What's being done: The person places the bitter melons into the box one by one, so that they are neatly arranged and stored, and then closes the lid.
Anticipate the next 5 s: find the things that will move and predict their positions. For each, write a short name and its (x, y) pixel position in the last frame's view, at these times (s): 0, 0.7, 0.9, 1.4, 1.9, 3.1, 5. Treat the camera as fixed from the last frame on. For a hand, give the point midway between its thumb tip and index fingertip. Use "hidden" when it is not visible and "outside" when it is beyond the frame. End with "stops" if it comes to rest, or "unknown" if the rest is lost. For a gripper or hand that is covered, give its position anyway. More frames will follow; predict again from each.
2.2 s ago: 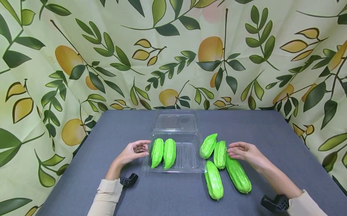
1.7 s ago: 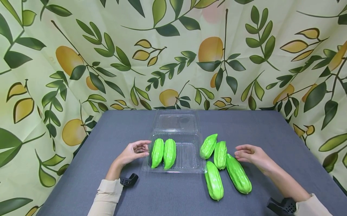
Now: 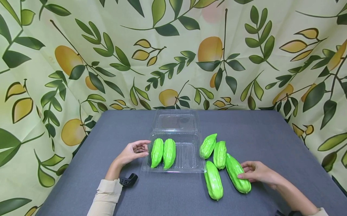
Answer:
green bitter melon: (238, 175) (239, 174) (239, 172) (238, 164) (236, 156) (227, 152) (207, 145)
right hand: (242, 174) (244, 173) (245, 170) (244, 163) (241, 155) (233, 149) (215, 142)

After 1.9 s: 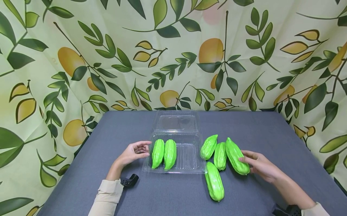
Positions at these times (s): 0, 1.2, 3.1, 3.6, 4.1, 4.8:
green bitter melon: (237, 157) (228, 153) (208, 146) (204, 143) (201, 142) (193, 145)
right hand: (242, 156) (234, 150) (216, 143) (213, 139) (210, 136) (200, 136)

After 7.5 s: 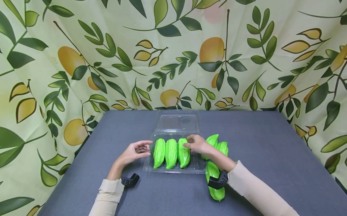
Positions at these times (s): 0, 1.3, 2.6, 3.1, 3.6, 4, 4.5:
right hand: (187, 143) (203, 142) (229, 143) (231, 145) (228, 147) stops

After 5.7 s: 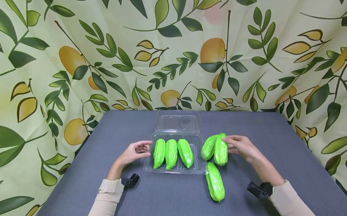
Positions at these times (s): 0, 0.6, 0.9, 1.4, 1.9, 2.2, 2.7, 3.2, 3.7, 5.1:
green bitter melon: (221, 149) (216, 147) (212, 146) (208, 145) (203, 144) (199, 144) (197, 144) (195, 147) (194, 152) (196, 153)
right hand: (227, 139) (222, 136) (219, 135) (214, 134) (208, 135) (205, 134) (202, 135) (198, 136) (196, 140) (206, 142)

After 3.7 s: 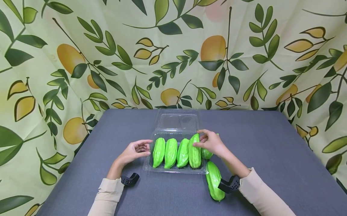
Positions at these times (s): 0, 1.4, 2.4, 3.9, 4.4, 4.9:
right hand: (197, 139) (206, 141) (220, 160) (217, 173) stops

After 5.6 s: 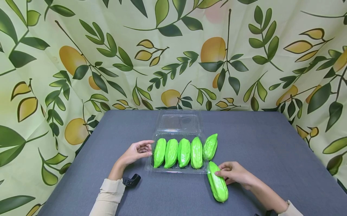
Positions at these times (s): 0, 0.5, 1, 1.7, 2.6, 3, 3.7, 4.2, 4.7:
green bitter melon: (218, 182) (220, 179) (221, 174) (217, 167) (207, 155) (201, 152) (189, 152) (183, 150) (176, 150)
right hand: (218, 175) (220, 172) (222, 167) (219, 159) (209, 147) (205, 143) (194, 143) (189, 142) (181, 142)

